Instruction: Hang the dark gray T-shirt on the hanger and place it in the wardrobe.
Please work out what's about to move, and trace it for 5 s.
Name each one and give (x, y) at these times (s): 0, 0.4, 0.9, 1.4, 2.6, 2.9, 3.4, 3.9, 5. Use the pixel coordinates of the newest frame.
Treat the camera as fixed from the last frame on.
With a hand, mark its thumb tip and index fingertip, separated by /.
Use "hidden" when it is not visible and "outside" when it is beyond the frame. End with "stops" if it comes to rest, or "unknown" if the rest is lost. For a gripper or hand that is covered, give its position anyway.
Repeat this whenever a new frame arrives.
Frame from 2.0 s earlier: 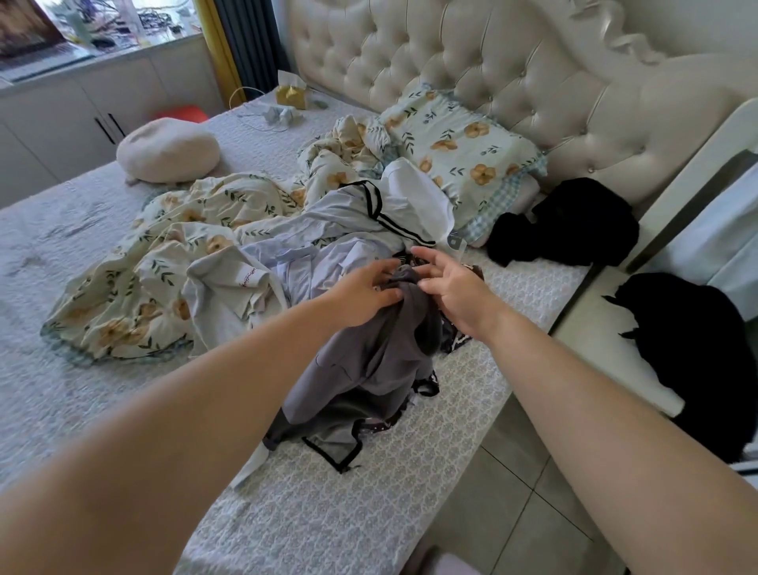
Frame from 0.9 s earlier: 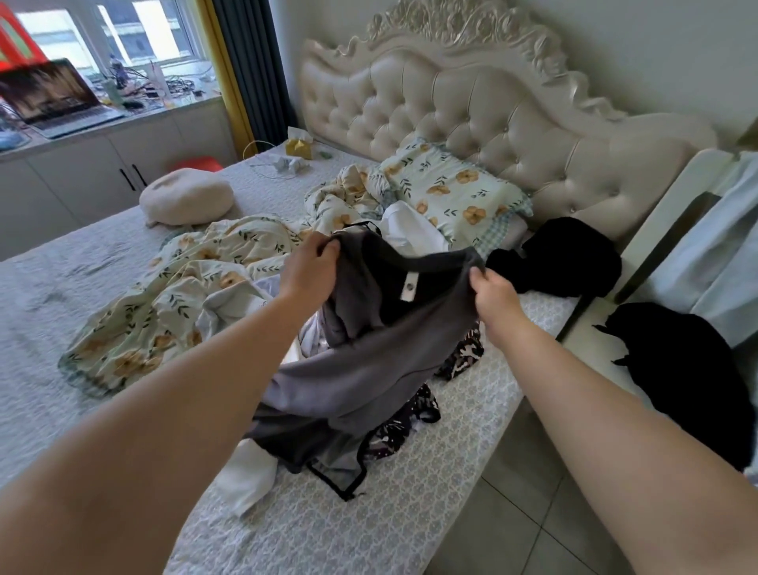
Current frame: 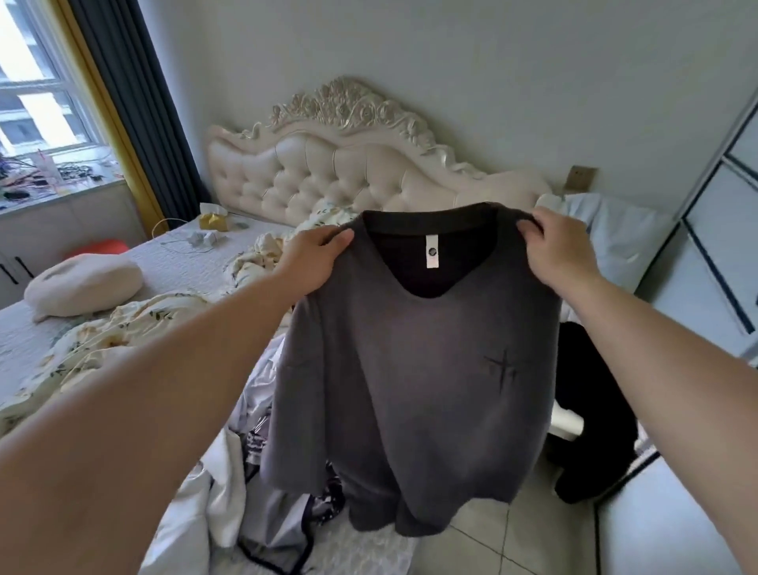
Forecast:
dark gray T-shirt with cross print: (420, 373) (486, 379) (558, 410) outside hidden hidden hidden hidden hidden
left hand: (349, 228)/(353, 240) (442, 237)/(441, 260) (541, 232)/(547, 246) outside unknown
right hand: (520, 219)/(526, 238) (578, 239)/(566, 246) (643, 240)/(629, 262) outside unknown

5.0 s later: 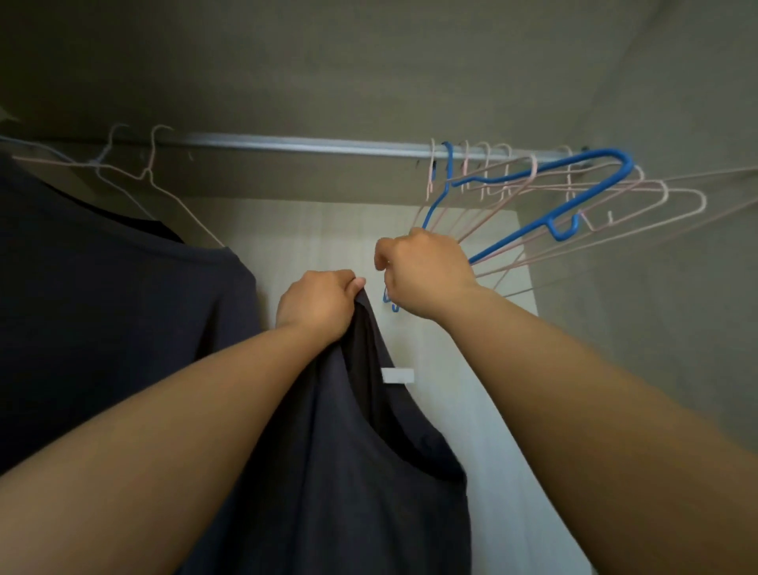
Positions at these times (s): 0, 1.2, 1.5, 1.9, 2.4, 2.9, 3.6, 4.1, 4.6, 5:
dark gray T-shirt with cross print: (355, 474) (254, 453) (208, 472) outside outside outside hidden hidden hidden outside
pink wire hanger: (444, 213) (369, 208) (357, 211) (333, 323) (362, 501) outside outside outside outside outside
left hand: (357, 271)/(345, 297) (290, 287)/(277, 309) (255, 286)/(246, 311) (226, 322)/(222, 333) (229, 454)/(235, 440) outside outside outside outside outside
right hand: (390, 259)/(377, 251) (434, 227)/(428, 222) (419, 242)/(413, 231) (419, 352)/(406, 333) (461, 515)/(445, 521) outside outside outside outside outside

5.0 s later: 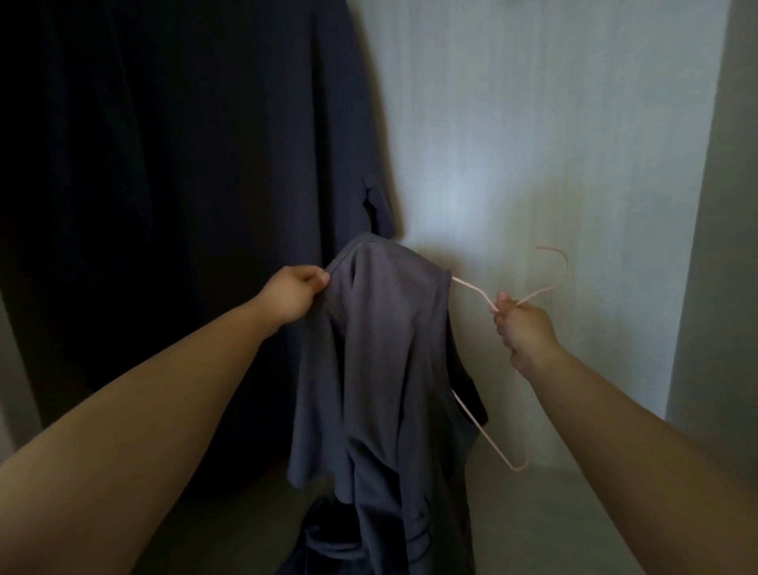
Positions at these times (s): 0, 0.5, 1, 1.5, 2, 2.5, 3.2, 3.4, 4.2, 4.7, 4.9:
dark gray T-shirt with cross print: (385, 415) (373, 433) (379, 441) (372, 469) (364, 479) (362, 480) (363, 438) (368, 421) (394, 406) (417, 416) (416, 414)
pink wire hanger: (476, 332) (459, 334) (451, 325) (424, 312) (404, 306) (371, 334) (363, 297) (351, 265) (380, 269) (403, 257) (410, 249)
left hand: (326, 271)/(333, 291) (365, 242)/(368, 265) (417, 295)/(404, 311) (388, 287)/(388, 301) (363, 286)/(368, 304) (330, 321)/(334, 331) (325, 281)/(318, 284) (302, 257)/(302, 263) (332, 247)/(332, 251) (348, 233)/(351, 247) (335, 226)/(341, 250)
right hand: (497, 292)/(490, 313) (463, 290)/(465, 312) (443, 280)/(434, 290) (492, 350)/(502, 380) (446, 417)/(447, 421) (491, 371)/(482, 373) (468, 263)/(470, 274) (471, 262)/(468, 283) (474, 198)/(473, 217) (441, 237)/(443, 258) (452, 228)/(455, 245)

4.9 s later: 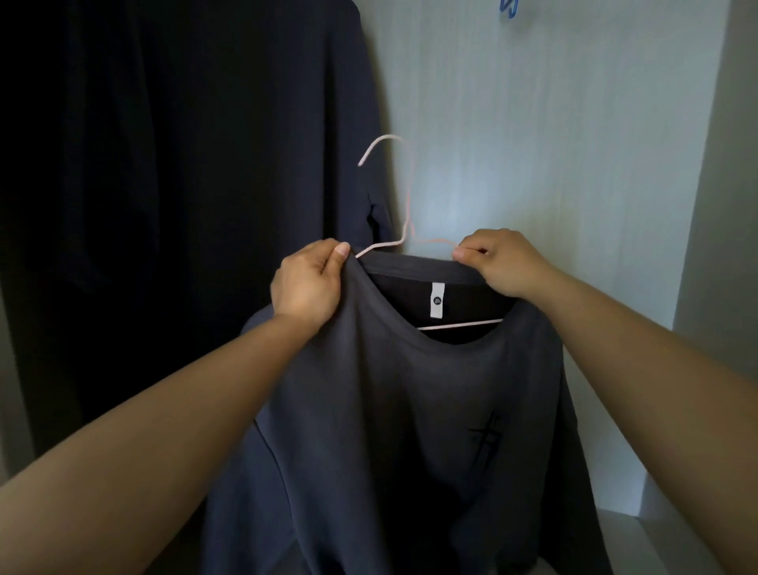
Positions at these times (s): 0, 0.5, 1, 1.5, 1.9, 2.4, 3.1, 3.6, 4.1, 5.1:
dark gray T-shirt with cross print: (409, 433) (405, 408) (384, 396) (358, 389) (355, 397) (389, 401) (494, 331) (430, 262) (415, 252) (423, 127)
pink wire hanger: (411, 268) (421, 235) (390, 225) (362, 217) (342, 228) (381, 230) (489, 93) (431, 32) outside outside
left hand: (339, 241)/(344, 264) (329, 216)/(332, 227) (308, 218)/(316, 228) (285, 218)/(291, 225) (265, 230)/(272, 235) (302, 227)/(310, 234) (425, 162)/(405, 130) (586, 225)/(451, 164) (435, 151)/(367, 40) (404, 6)/outside
right hand: (453, 250)/(455, 266) (466, 216)/(456, 224) (498, 258)/(505, 251) (497, 298)/(501, 296) (503, 277)/(499, 283) (480, 223)/(477, 241) (556, 96)/(553, 128) (461, 24)/(459, 63) outside/(440, 8) outside

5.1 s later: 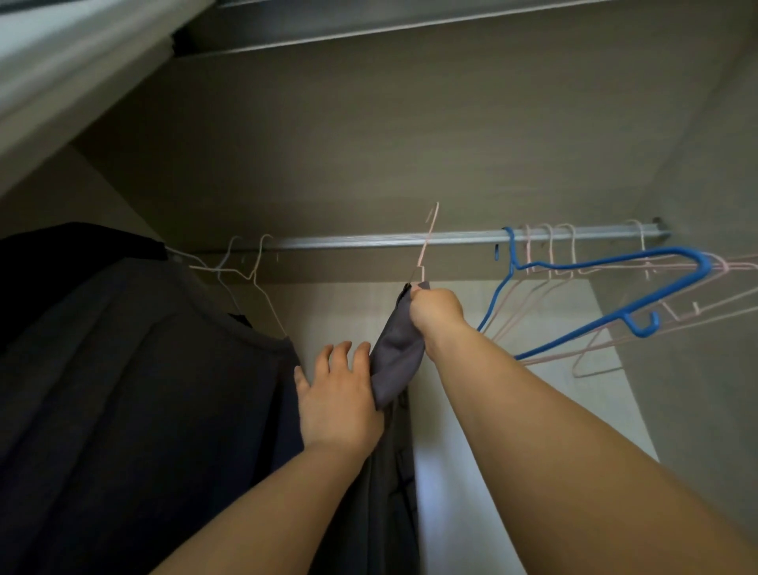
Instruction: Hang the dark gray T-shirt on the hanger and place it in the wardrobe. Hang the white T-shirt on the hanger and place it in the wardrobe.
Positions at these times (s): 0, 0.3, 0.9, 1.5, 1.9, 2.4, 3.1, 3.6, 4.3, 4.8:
dark gray T-shirt with cross print: (385, 468) (383, 462) (351, 472) (296, 496) (245, 492) (233, 559) (233, 559) (233, 559) hidden hidden
pink wire hanger: (418, 275) (408, 291) (361, 291) (301, 297) (268, 296) (275, 297) hidden hidden hidden hidden
left hand: (381, 393)/(365, 329) (364, 382)/(360, 326) (284, 391)/(283, 340) (229, 390)/(207, 314) (202, 372)/(152, 306) (173, 478)/(177, 402) outside unknown
right hand: (417, 287)/(412, 302) (406, 309)/(410, 314) (305, 313)/(314, 325) (231, 302)/(243, 317) (168, 296)/(193, 301) (199, 381)/(222, 363) outside unknown

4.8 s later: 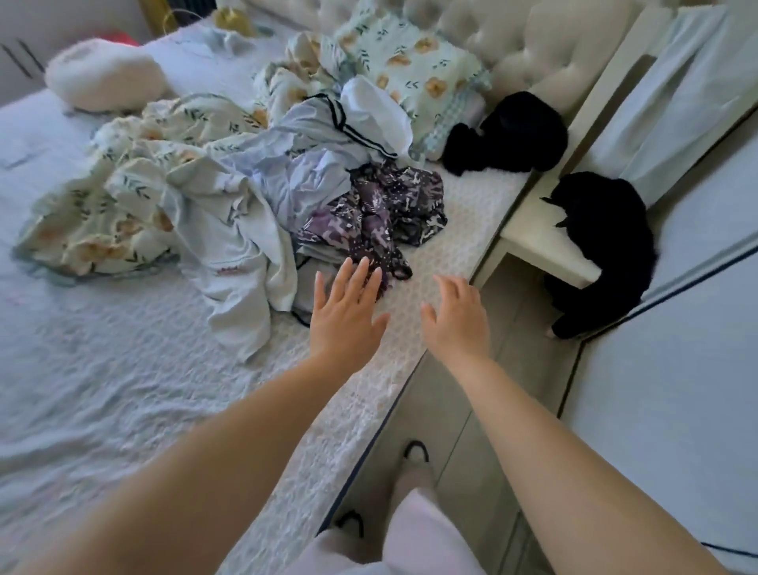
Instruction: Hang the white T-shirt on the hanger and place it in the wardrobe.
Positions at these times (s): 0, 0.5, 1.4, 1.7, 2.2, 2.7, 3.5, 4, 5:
white T-shirt with red lettering: (231, 249) (231, 249) (230, 232) (230, 231) (248, 234) (300, 197) (351, 212) (382, 194) (380, 188)
left hand: (388, 306)/(375, 263) (320, 247)/(300, 226) (278, 263)/(261, 252) (282, 268)/(293, 265) (306, 252)/(267, 226) (324, 123)/(318, 113) (324, 6)/(334, 34) (420, 100)/(379, 58) (329, 65)/outside
right hand: (425, 298)/(438, 271) (348, 252)/(346, 233) (292, 242)/(287, 238) (283, 246)/(290, 249) (294, 201)/(295, 208) (343, 93)/(336, 87) (388, 145)/(391, 156) (420, 57)/(415, 66) (407, 69)/(395, 84)

